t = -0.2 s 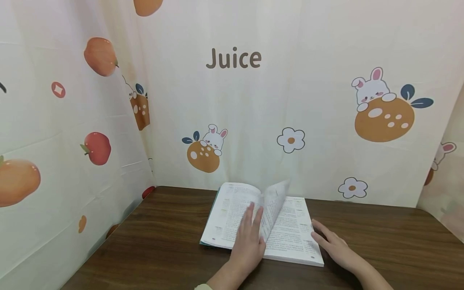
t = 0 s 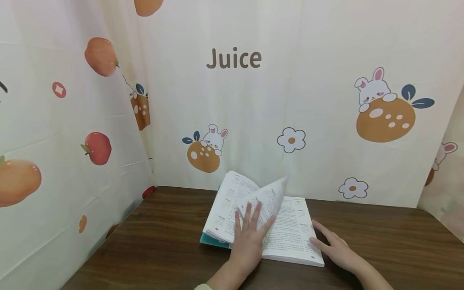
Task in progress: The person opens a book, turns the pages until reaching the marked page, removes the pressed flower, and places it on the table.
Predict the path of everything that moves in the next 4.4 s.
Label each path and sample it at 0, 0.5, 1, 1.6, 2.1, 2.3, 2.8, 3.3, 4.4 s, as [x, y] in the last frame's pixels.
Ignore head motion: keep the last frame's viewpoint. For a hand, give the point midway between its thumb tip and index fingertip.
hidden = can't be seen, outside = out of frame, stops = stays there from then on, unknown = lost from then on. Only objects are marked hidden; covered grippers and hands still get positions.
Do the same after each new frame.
left hand: [267, 231] [265, 239] [281, 254] [279, 247] [265, 232] [250, 225] [216, 242] [216, 243] unknown
right hand: [313, 232] [312, 238] [312, 239] [312, 235] [314, 231] [312, 234] [296, 238] [303, 236] unknown

